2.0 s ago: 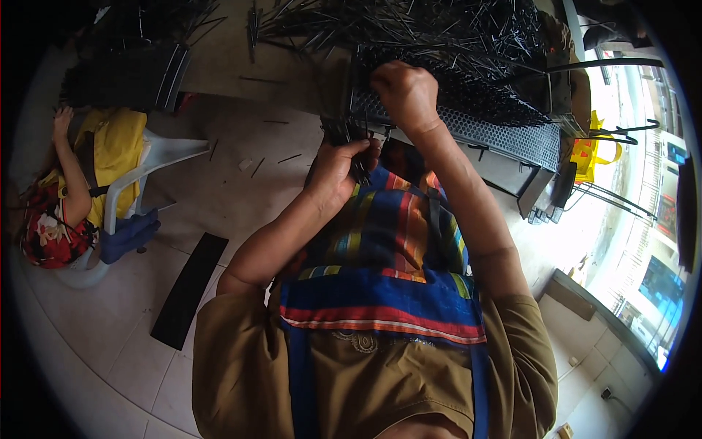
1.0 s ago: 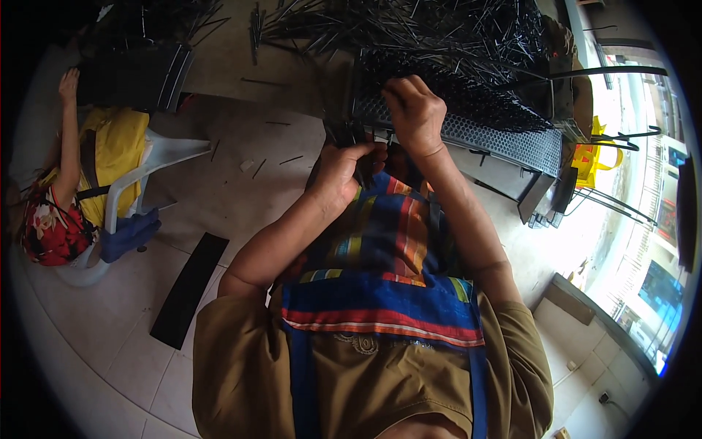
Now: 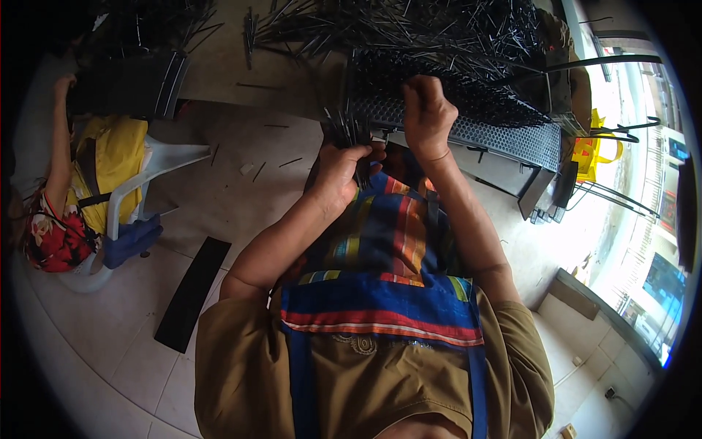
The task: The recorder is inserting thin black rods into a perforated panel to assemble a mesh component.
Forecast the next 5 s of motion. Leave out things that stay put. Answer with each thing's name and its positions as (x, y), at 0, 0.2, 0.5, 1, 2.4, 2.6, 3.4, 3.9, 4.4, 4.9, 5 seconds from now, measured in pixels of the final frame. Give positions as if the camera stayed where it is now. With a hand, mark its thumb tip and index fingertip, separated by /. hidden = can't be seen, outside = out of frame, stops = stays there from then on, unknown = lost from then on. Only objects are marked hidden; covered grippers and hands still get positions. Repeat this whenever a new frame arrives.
bundle of thin black rods: (352, 139) (351, 140) (352, 139) (353, 139) (357, 141) (358, 141) (359, 140) (364, 141) stops
left hand: (369, 146)/(372, 137) (370, 146)/(374, 139) (371, 144)/(374, 139) (373, 147)/(375, 143) (376, 149)/(377, 142) (377, 149)/(377, 143) (378, 150)/(378, 140) (383, 147)/(384, 142) stops
right hand: (412, 86)/(414, 84) (409, 92)/(411, 87) (414, 93)/(415, 89) (407, 101)/(407, 97) (406, 90)/(410, 86) (400, 91)/(401, 84) (419, 95)/(428, 90) (404, 94)/(404, 87) (402, 121)/(406, 112) (417, 96)/(420, 90) (412, 95)/(412, 89)

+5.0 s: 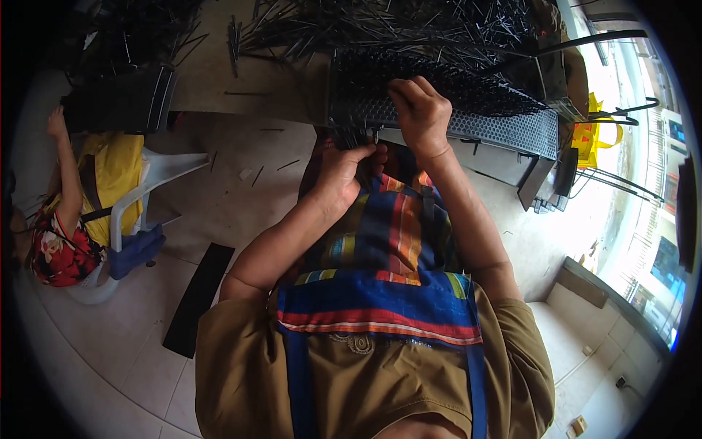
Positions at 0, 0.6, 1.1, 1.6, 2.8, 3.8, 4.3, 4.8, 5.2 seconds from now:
bundle of thin black rods: (355, 140) (359, 138) (356, 139) (359, 139) (359, 141) (361, 141) (363, 141) (360, 141) (367, 155)
left hand: (375, 146)/(373, 140) (381, 143)/(379, 133) (379, 145)/(375, 139) (382, 145)/(378, 136) (379, 148)/(379, 141) (381, 148)/(381, 142) (382, 146)/(382, 141) (380, 147)/(381, 140) (382, 165)/(385, 159)
right hand: (396, 91)/(396, 85) (387, 122)/(390, 111) (393, 92)/(393, 86) (394, 113)/(395, 102) (409, 94)/(409, 86) (426, 92)/(431, 89) (405, 95)/(406, 88) (429, 100)/(433, 97) (427, 90)/(430, 86)

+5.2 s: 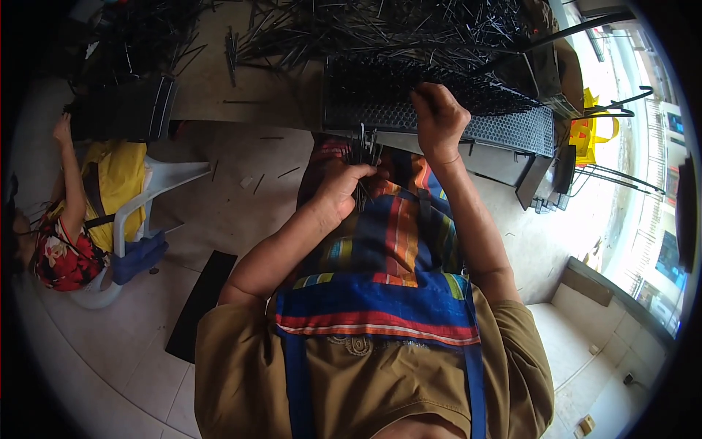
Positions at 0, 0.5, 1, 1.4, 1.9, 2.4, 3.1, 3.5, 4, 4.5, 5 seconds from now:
bundle of thin black rods: (361, 158) (360, 154) (357, 126) (340, 124) (323, 146) (318, 148) (322, 147) (321, 151) (322, 148) stops
left hand: (376, 168)/(379, 161) (376, 160)/(376, 149) (376, 137)/(378, 121) (362, 131)/(364, 125) (342, 151)/(339, 145) (335, 149)/(337, 145) (337, 147)/(339, 140) (336, 150)/(337, 143) (338, 147)/(339, 143) (338, 148)/(339, 143) (346, 148)/(344, 141)
right hand: (417, 92)/(419, 88) (415, 95)/(416, 88) (412, 114)/(407, 104) (373, 112)/(365, 110) (371, 115)/(374, 114) (345, 88)/(347, 85) (339, 113)/(340, 104) (367, 86)/(370, 82) (341, 101)/(339, 95) (342, 98)/(340, 91) (359, 110)/(360, 101)

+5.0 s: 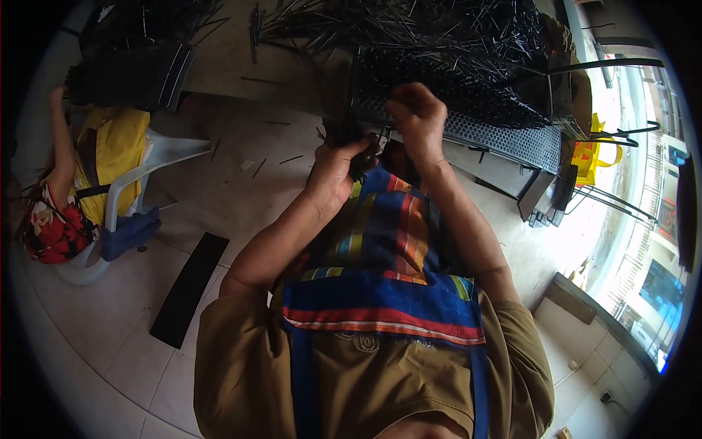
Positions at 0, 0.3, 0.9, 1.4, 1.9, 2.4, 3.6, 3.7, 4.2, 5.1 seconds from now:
bundle of thin black rods: (349, 139) (348, 133) (346, 132) (337, 144) (355, 147) (352, 147) (358, 140) (359, 141) (359, 141) (365, 141)
left hand: (369, 141)/(366, 134) (364, 131)/(368, 128) (360, 134)/(363, 130) (353, 149)/(354, 143) (370, 150)/(369, 141) (367, 153)/(368, 147) (375, 147)/(375, 139) (377, 148)/(375, 139) (380, 148)/(373, 133) (385, 146)/(383, 136)
right hand: (387, 105)/(389, 96) (398, 88)/(401, 83) (407, 85)/(413, 80) (395, 91)/(396, 86) (384, 104)/(386, 100) (405, 83)/(412, 81) (405, 86)/(410, 81) (399, 92)/(402, 84) (400, 93)/(397, 78) (396, 121)/(398, 115)

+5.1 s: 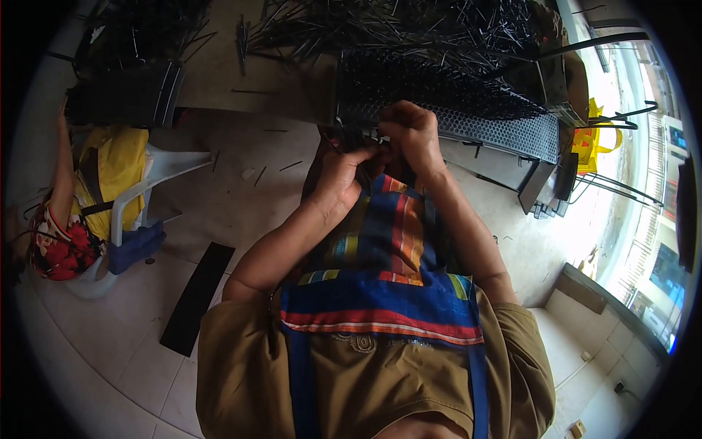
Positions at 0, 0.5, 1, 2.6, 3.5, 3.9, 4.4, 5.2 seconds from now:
bundle of thin black rods: (354, 145) (354, 145) (358, 143) (362, 146) (362, 147) (367, 146) (361, 143) (372, 150)
left hand: (375, 148)/(372, 138) (373, 149)/(371, 143) (377, 147)/(375, 136) (381, 153)/(376, 138) (378, 153)/(374, 141) (385, 152)/(381, 138) (382, 149)/(378, 139) (383, 154)/(387, 151)
right hand: (383, 122)/(385, 116) (400, 99)/(402, 95) (391, 120)/(393, 116) (394, 105)/(397, 99) (399, 97)/(402, 93) (390, 129)/(390, 121) (404, 127)/(405, 123) (406, 97)/(407, 90)

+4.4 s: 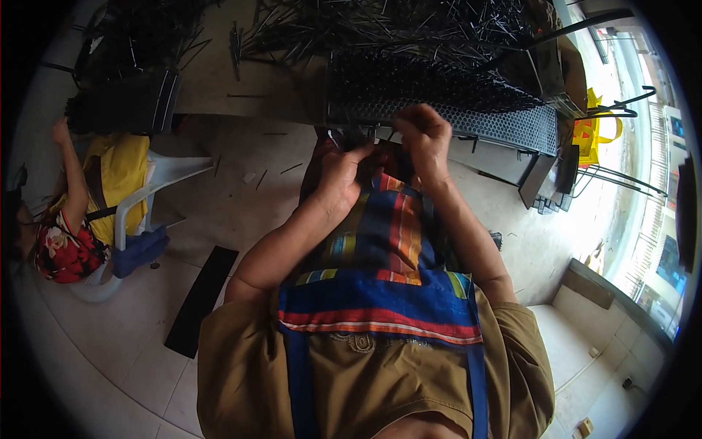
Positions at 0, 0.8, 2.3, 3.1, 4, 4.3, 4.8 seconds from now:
bundle of thin black rods: (354, 142) (365, 148) (369, 149) (356, 147) (382, 140) (379, 139) (375, 140)
left hand: (375, 146)/(372, 137) (376, 152)/(381, 148) (379, 153)/(382, 148) (373, 151)/(376, 146) (363, 105)/(370, 108) (366, 110)/(369, 110) (398, 148)/(394, 142)
right hand: (396, 123)/(397, 119) (396, 93)/(397, 86) (407, 96)/(409, 91) (414, 98)/(410, 93) (400, 125)/(397, 108) (398, 134)/(394, 116) (424, 124)/(415, 128)

